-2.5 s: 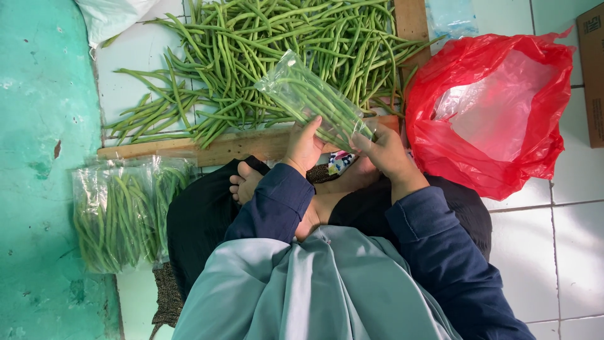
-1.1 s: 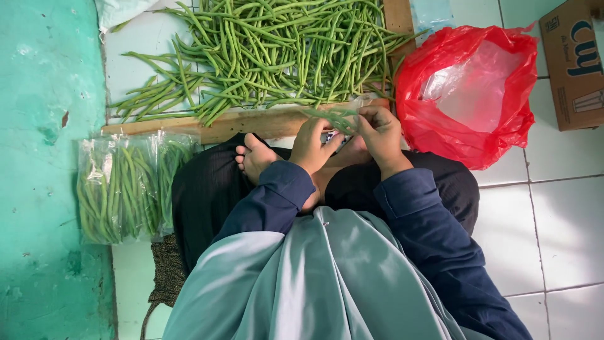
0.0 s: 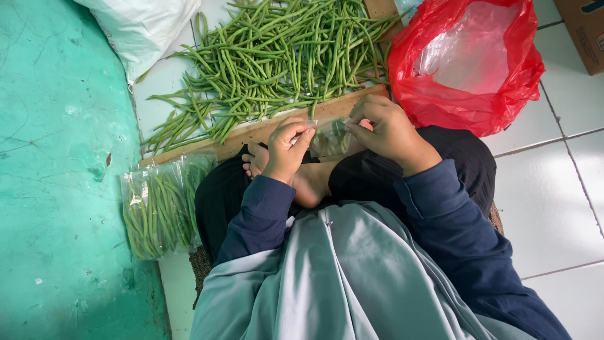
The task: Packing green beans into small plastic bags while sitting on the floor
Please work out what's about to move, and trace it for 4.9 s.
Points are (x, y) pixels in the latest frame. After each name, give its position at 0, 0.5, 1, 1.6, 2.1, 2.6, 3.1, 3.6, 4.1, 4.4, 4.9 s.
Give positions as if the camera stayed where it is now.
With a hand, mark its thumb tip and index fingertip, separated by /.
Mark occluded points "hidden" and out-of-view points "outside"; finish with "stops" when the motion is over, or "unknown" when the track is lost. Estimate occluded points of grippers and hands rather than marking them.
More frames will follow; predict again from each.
clear plastic bag of green beans: (330, 138) (340, 140) (346, 132) (343, 141) (336, 141) (326, 138) (330, 119) (337, 93) (342, 100) (340, 62) (280, 62)
left hand: (313, 129)/(314, 128) (320, 132)/(320, 132) (313, 130)/(317, 120) (337, 148)/(337, 140) (336, 151)/(333, 137) (330, 148)/(327, 140) (325, 126)/(330, 125) (329, 104)/(330, 102) (320, 107)/(318, 99) (308, 99)/(307, 99) (297, 78)/(298, 73)
right hand: (349, 124)/(351, 123) (340, 141)/(343, 126) (357, 116)/(359, 113) (358, 93)/(360, 71) (339, 137)/(341, 121) (328, 144)/(331, 133) (331, 123)/(333, 99) (341, 96)/(346, 75) (360, 82)/(365, 87) (379, 53)/(376, 65) (326, 64)/(323, 69)

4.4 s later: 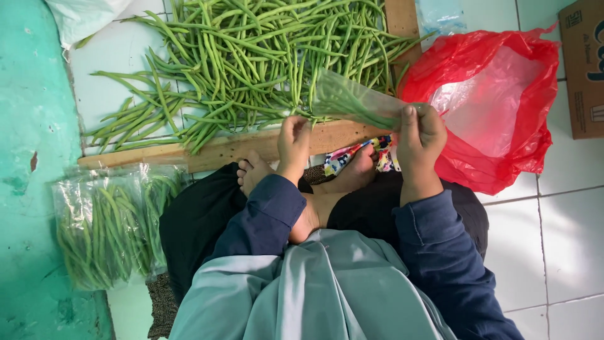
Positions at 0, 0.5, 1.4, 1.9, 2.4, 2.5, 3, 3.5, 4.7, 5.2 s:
clear plastic bag of green beans: (361, 102) (283, 76) (269, 82) (260, 92) (233, 129) (228, 135) (226, 148) (273, 191) (306, 211) (314, 231)
single long green bean: hidden hidden hidden hidden (361, 168) (356, 175) (309, 173) hidden hidden hidden
left hand: (308, 124)/(307, 122) (298, 95)/(299, 87) (280, 100)/(276, 95) (269, 104)/(271, 92) (235, 139)/(238, 130) (230, 141)/(232, 131) (229, 155)/(228, 147) (288, 187)/(283, 179) (324, 241)/(315, 222) (312, 228)/(308, 221)
right hand: (410, 107)/(402, 117) (343, 100)/(338, 103) (343, 108)/(339, 110) (360, 93)/(358, 85) (408, 189)/(419, 179) (402, 202)/(414, 192) (347, 194)/(356, 186) (322, 213)/(322, 203) (351, 218)/(343, 214) (350, 227)/(342, 226)

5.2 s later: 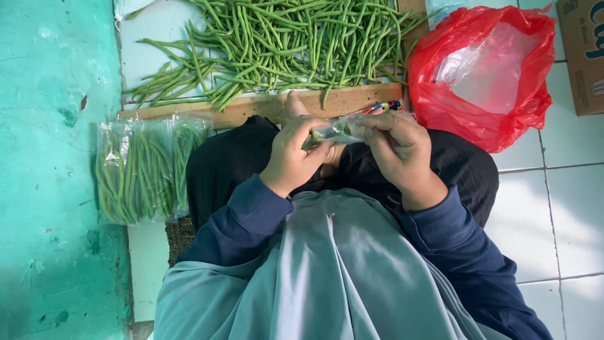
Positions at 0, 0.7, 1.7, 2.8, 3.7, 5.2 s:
clear plastic bag of green beans: (335, 132) (351, 152) (365, 161) (244, 152) (258, 147) (286, 178)
left hand: (333, 137)/(330, 124) (357, 141)/(354, 139) (350, 162)/(351, 163) (224, 190)/(227, 202) (241, 197)/(241, 198) (283, 193)/(281, 187)
right hand: (368, 123)/(361, 120) (370, 174)/(373, 157) (383, 165)/(395, 162) (267, 190)/(265, 190) (275, 187)/(274, 187) (308, 179)/(299, 179)

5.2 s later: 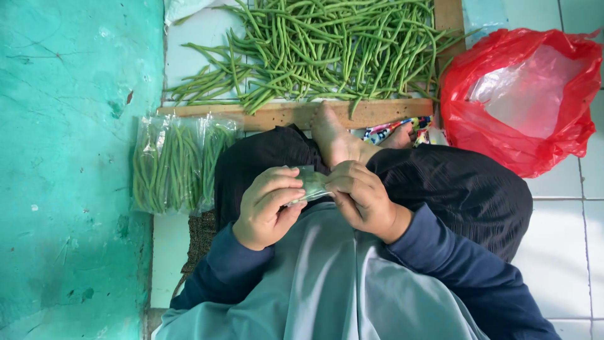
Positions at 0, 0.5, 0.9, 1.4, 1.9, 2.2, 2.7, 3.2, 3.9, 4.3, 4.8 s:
clear plastic bag of green beans: (311, 184) (306, 192) (310, 183) (326, 173) (257, 147) (190, 163) (183, 149) stops
left hand: (307, 198)/(305, 192) (296, 183)/(297, 174) (305, 174)/(305, 165) (311, 207)/(311, 189) (240, 198)/(230, 190) (181, 204)/(165, 202) (180, 201)/(150, 197) (314, 166)/(318, 150) (366, 142)/(368, 134) (371, 140)/(365, 135) (371, 141)/(367, 133)
right hand: (333, 186)/(324, 186) (325, 191)/(323, 181) (325, 178)/(322, 159) (348, 161)/(351, 149) (270, 120)/(274, 109) (203, 128)/(203, 122) (193, 147)/(185, 142) (348, 135)/(346, 129) (376, 130)/(372, 127) (374, 128)/(385, 113) (390, 126)/(398, 114)

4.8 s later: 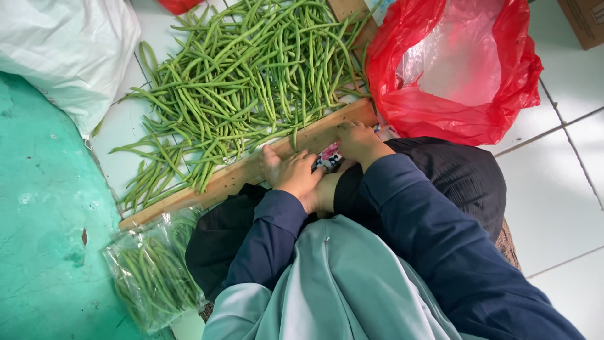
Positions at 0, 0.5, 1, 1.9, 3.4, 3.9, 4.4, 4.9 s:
empty clear plastic bag: hidden hidden hidden hidden hidden (430, 73) (467, 63) (380, 145)
left hand: (323, 167)/(317, 156) (319, 167)/(316, 154) (395, 106)/(399, 101) (387, 140)/(387, 129) (398, 120)/(402, 94) (392, 144)/(396, 137) (372, 173)/(377, 165) (381, 159)/(371, 137)
right hand: (338, 137)/(341, 120) (405, 93)/(408, 87) (409, 83)/(415, 72) (421, 89)/(417, 90) (421, 77)/(430, 66) (439, 67)/(438, 63) (488, 55)/(490, 48) (388, 157)/(396, 158)

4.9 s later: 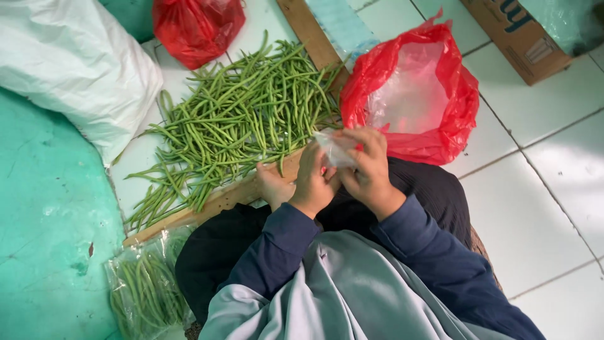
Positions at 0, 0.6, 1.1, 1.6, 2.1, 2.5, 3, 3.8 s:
empty clear plastic bag: (334, 149) (303, 228) (313, 178) (292, 170) (294, 163) (291, 166) (292, 166) (265, 215)
left hand: (339, 163)/(329, 145) (301, 230)/(308, 231) (286, 212)/(283, 207) (250, 187)/(252, 189) (269, 192)/(262, 190) (258, 188)/(258, 192) (252, 187)/(256, 192) (240, 219)/(241, 219)
right hand: (339, 157)/(343, 156) (293, 226)/(307, 223) (346, 137)/(349, 137) (332, 144)/(331, 139) (335, 139)/(337, 140) (336, 141)/(338, 138) (334, 139)/(337, 145) (316, 188)/(308, 191)

